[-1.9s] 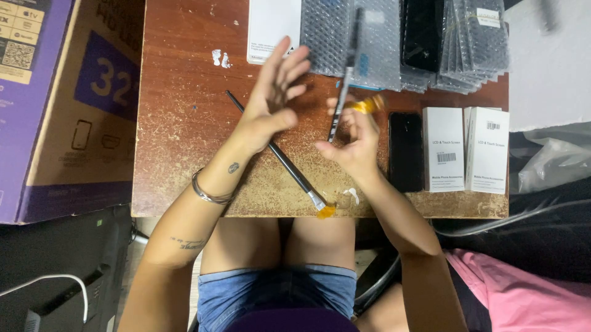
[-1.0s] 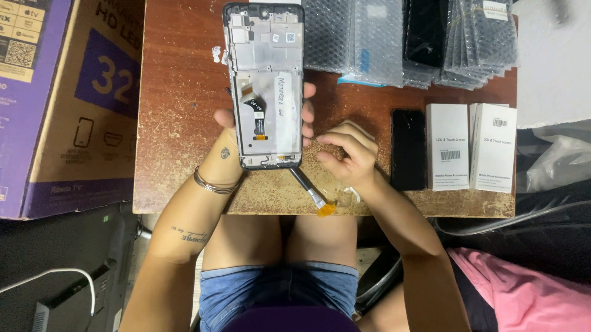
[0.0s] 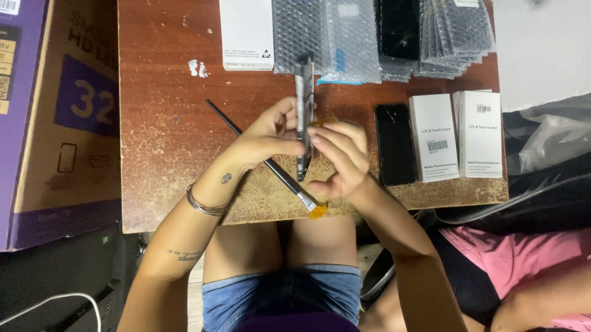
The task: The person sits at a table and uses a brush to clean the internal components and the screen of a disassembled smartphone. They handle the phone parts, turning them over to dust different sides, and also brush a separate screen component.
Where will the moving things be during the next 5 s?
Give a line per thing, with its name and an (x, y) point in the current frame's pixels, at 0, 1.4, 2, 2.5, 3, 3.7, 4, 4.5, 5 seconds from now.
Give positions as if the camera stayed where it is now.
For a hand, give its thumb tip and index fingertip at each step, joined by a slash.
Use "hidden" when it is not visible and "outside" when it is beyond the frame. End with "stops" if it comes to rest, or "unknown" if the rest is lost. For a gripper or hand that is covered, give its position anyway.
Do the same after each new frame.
black phone screen with grey inner frame: (304, 115) (324, 113) (321, 111) (320, 113) (339, 122) (486, 130) stops
cracked phone screen with grey inner frame: (399, 23) (399, 23) (399, 23) (399, 23) (399, 23) (399, 23) (399, 23) (399, 23) (436, 20)
white LCD screen box with top barcode: (480, 135) (480, 135) (480, 135) (451, 138) stops
white LCD screen box with lower barcode: (435, 137) (435, 137) (435, 137) (411, 134) stops
small black phone screen: (395, 145) (395, 145) (395, 145) (370, 139) stops
left hand: (306, 154)/(314, 114) (304, 126)/(309, 114) (302, 116)/(302, 117) (297, 117)/(302, 114) (319, 143)/(321, 134) (325, 149)/(330, 140) (323, 144)/(327, 138) (310, 125)/(313, 118) (302, 116)/(306, 111)
right hand: (308, 194)/(312, 137) (342, 105)/(339, 88) (476, 93)/(517, 86) (443, 110)/(468, 110) (325, 169)/(378, 123) (472, 152)/(496, 138) (500, 123)/(506, 118) (372, 43)/(429, 16) (465, 40)/(443, 71)

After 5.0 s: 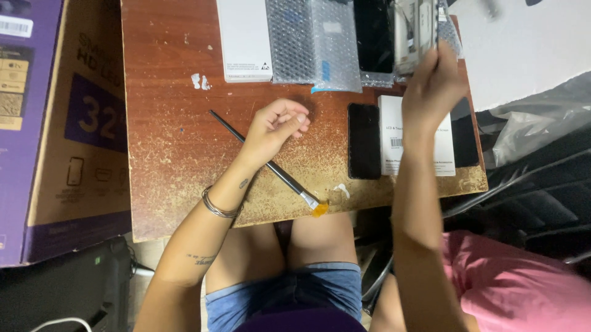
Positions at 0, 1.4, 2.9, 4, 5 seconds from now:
cracked phone screen with grey inner frame: (416, 32) (213, 95) (209, 80) (249, 96) (255, 99)
long black brush with yellow bristles: (270, 163) (284, 153) (350, 148) (329, 150) (324, 152)
left hand: (303, 119)/(307, 114) (218, 102)/(195, 85) (222, 91)/(196, 73) (269, 116)/(245, 90) (271, 120)/(261, 96)
right hand: (441, 48)/(424, 75) (276, 162)/(288, 163) (318, 123)/(308, 126) (303, 130)/(300, 123) (310, 133)/(302, 130)

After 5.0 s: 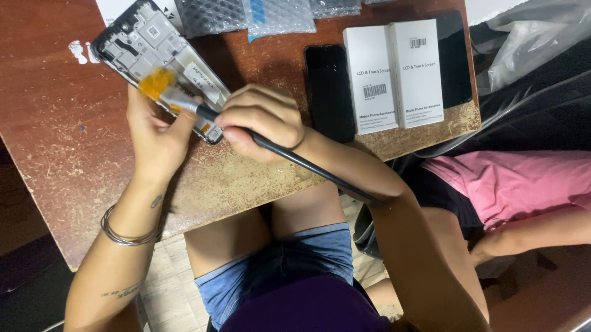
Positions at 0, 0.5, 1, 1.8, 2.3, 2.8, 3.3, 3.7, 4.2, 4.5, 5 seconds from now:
cracked phone screen with grey inner frame: (164, 70) (165, 70) (133, 66) (132, 71) (151, 74) (151, 72) (178, 81) (188, 86) (155, 72) (108, 87) (145, 105)
long black brush with yellow bristles: (263, 141) (278, 136) (268, 153) (298, 158) (262, 137) (272, 154) (264, 152) (274, 127) (285, 103) (266, 166) (254, 168)
left hand: (194, 96)/(166, 67) (194, 98)/(161, 65) (139, 79)/(129, 64) (137, 90)/(121, 53) (175, 117)/(140, 56) (201, 118)/(139, 55) (191, 106)/(166, 77) (202, 106)/(177, 74) (180, 99)/(131, 55) (46, 70)/(142, 58) (83, 69)/(180, 75)
right hand: (227, 129)/(216, 124) (239, 111)/(231, 106) (225, 140)/(226, 139) (230, 138)/(230, 135) (218, 129)/(217, 107) (232, 136)/(233, 126) (233, 139)/(222, 128) (249, 109)/(240, 94) (264, 80)/(254, 85) (218, 161)/(214, 155) (209, 164)/(201, 155)

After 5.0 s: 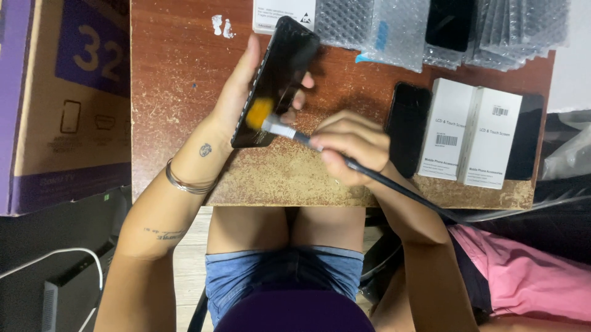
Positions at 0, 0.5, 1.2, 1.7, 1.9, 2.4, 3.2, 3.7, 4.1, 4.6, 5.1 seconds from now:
cracked phone screen with grey inner frame: (275, 83) (282, 100) (276, 83) (275, 80) (275, 80) (278, 92) (283, 86) (286, 88) (273, 79) (245, 59) (272, 77)
long black brush with yellow bristles: (358, 167) (359, 160) (355, 172) (397, 179) (389, 177) (425, 169) (368, 160) (371, 175) (401, 169) (329, 101) (308, 125)
left hand: (250, 38)/(310, 68) (274, 53)/(326, 83) (250, 38)/(318, 65) (242, 34)/(314, 60) (242, 35)/(315, 63) (255, 45)/(318, 73) (255, 42)/(317, 61) (257, 45)/(321, 71) (234, 34)/(309, 53) (195, 16)/(283, 27) (233, 36)/(298, 29)
right hand: (323, 150)/(311, 140) (334, 138)/(325, 130) (311, 157)/(305, 154) (330, 156)/(322, 155) (327, 160)/(322, 159) (379, 128)/(371, 124) (337, 130)/(326, 132) (312, 160)/(304, 156) (333, 151)/(325, 154) (305, 122)/(348, 137) (313, 114)/(299, 111)

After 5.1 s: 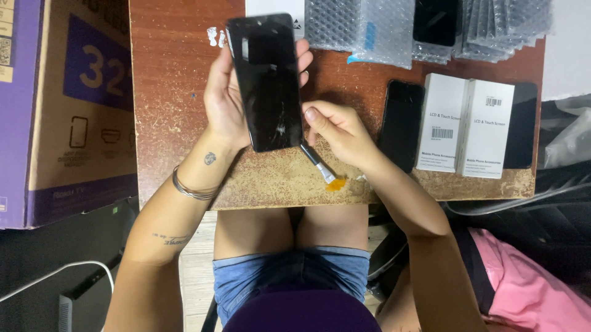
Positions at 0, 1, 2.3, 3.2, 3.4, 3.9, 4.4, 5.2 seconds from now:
cracked phone screen with grey inner frame: (267, 83) (466, 99) (528, 122) (494, 128) (493, 127) (498, 128) (492, 130) (492, 130)
thin black display panel with flex cable: (435, 19) (435, 19) (435, 19) (435, 19) (435, 19) (435, 19) (435, 19) (455, 18)
left hand: (228, 47)/(289, 37) (271, 63)/(317, 63) (282, 66)/(323, 75) (283, 67)/(323, 76) (283, 67)/(323, 77) (283, 68)/(323, 76) (282, 69)/(324, 78) (269, 60)/(316, 70)
right hand: (308, 116)/(296, 114) (498, 109)/(504, 89) (561, 115)/(561, 113) (523, 127)/(524, 113) (521, 125)/(523, 112) (516, 118)/(528, 111) (469, 130)/(538, 104) (486, 30)/(470, 56)

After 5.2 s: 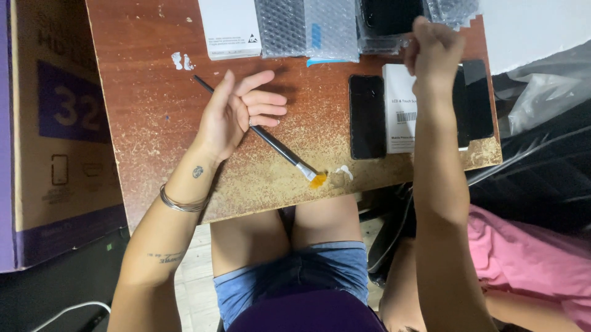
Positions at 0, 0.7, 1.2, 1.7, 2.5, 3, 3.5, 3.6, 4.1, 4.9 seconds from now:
thin black display panel with flex cable: (392, 13) (227, 53) (236, 55) (233, 57) (196, 70) (211, 74) (234, 87) (235, 87) (234, 91) (232, 92)
long black brush with yellow bristles: (260, 131) (260, 131) (260, 131) (260, 131) (262, 136) (329, 116) (326, 118) (332, 122) (316, 98) (316, 101)
left hand: (229, 74)/(275, 78) (220, 83)/(223, 55) (229, 87)/(234, 58) (217, 80)/(212, 44) (164, 78)/(227, 47) (176, 95)/(253, 70) (200, 103)/(273, 87) (199, 104)/(278, 89) (196, 103)/(276, 89) (203, 101)/(270, 93)
right hand: (420, 19)/(412, 44) (283, 106)/(284, 120) (287, 109)/(286, 123) (279, 113)/(279, 120) (251, 159)/(277, 139) (334, 93)/(337, 99) (329, 119)/(318, 110) (323, 123)/(314, 114) (337, 118)/(327, 98) (338, 118)/(327, 95)

